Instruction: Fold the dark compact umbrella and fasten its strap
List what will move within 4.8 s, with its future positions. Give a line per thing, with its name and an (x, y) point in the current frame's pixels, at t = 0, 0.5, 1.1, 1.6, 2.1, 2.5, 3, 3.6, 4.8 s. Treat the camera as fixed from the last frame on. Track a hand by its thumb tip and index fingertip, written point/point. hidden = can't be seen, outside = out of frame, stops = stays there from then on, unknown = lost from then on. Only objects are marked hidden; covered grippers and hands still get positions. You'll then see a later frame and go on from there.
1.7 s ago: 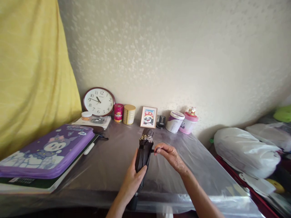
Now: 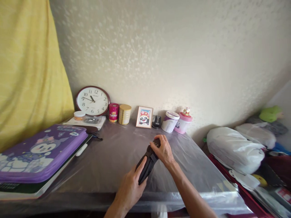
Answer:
dark compact umbrella: (146, 165) (146, 166) (144, 170) (142, 171) (139, 170) (140, 170) (142, 170) (148, 163) (152, 166)
left hand: (145, 177)/(146, 157) (147, 174)/(144, 154) (148, 175)/(146, 164) (147, 175)/(144, 163) (143, 173)/(143, 167) (144, 177)/(143, 163) (147, 176)/(143, 162) (149, 179)/(146, 167) (140, 193)/(142, 166)
right hand: (152, 142)/(154, 139) (150, 146)/(156, 138) (160, 142)/(160, 139) (152, 151)/(152, 151) (153, 151)/(151, 151) (151, 152)/(150, 154) (152, 149)/(155, 148) (156, 140)/(153, 143) unknown

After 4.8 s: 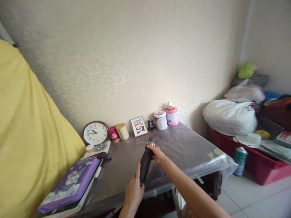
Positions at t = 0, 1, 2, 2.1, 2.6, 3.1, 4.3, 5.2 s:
dark compact umbrella: (146, 162) (142, 159) (141, 158) (141, 158) (141, 159) (140, 159) (136, 157) (145, 156)
left hand: (141, 184)/(138, 164) (138, 181)/(134, 164) (138, 178)/(135, 164) (138, 178)/(135, 164) (138, 178)/(134, 164) (137, 178)/(134, 165) (139, 167)/(138, 171) (142, 170)/(141, 174)

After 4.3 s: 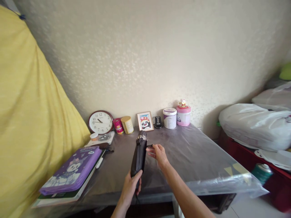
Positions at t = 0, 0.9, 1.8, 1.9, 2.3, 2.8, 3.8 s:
dark compact umbrella: (139, 157) (149, 159) (143, 152) (143, 154) (143, 147) (144, 143) (156, 154)
left hand: (142, 170)/(141, 173) (145, 175)/(144, 179) (124, 162)/(127, 150) (122, 159)/(127, 152) (127, 149)/(124, 151) (132, 154)/(135, 155) (149, 177)/(148, 183)
right hand: (153, 145)/(153, 147) (156, 142)/(155, 143) (163, 145)/(163, 144) (164, 145)/(164, 144) (166, 145)/(166, 144) (167, 144)/(167, 143) (167, 136)/(167, 135)

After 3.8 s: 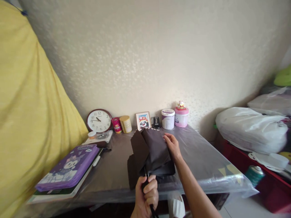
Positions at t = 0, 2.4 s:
left hand: (145, 175)/(143, 182) (145, 167)/(142, 172)

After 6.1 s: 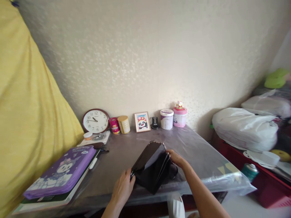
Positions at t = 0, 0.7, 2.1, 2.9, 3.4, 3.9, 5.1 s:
dark compact umbrella: (152, 167) (153, 166) (145, 161) (141, 164) (141, 164) (140, 163) (139, 165)
left hand: (133, 175)/(132, 169) (141, 177)/(138, 157) (133, 159)/(131, 170) (130, 158)/(128, 168) (129, 158)/(130, 156) (128, 156)/(128, 152) (130, 157)/(133, 159)
right hand: (165, 157)/(161, 157) (164, 153)/(161, 153) (143, 137)/(143, 134) (157, 178)/(145, 168) (159, 170)/(148, 166) (155, 162)/(153, 164) (132, 144)/(128, 143)

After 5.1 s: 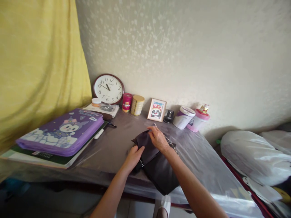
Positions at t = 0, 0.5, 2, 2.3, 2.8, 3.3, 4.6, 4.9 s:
left hand: (147, 146)/(147, 148) (142, 142)/(143, 149) (142, 143)/(143, 147) (142, 143)/(143, 148) (142, 143)/(143, 149) (142, 143)/(143, 148) (142, 142)/(144, 146) (141, 142)/(144, 141)
right hand: (151, 132)/(147, 130) (163, 140)/(160, 137) (173, 188)/(167, 175) (173, 190)/(168, 177) (177, 186)/(169, 177) (184, 179)/(173, 173) (169, 140)/(166, 140) (155, 130)/(154, 130)

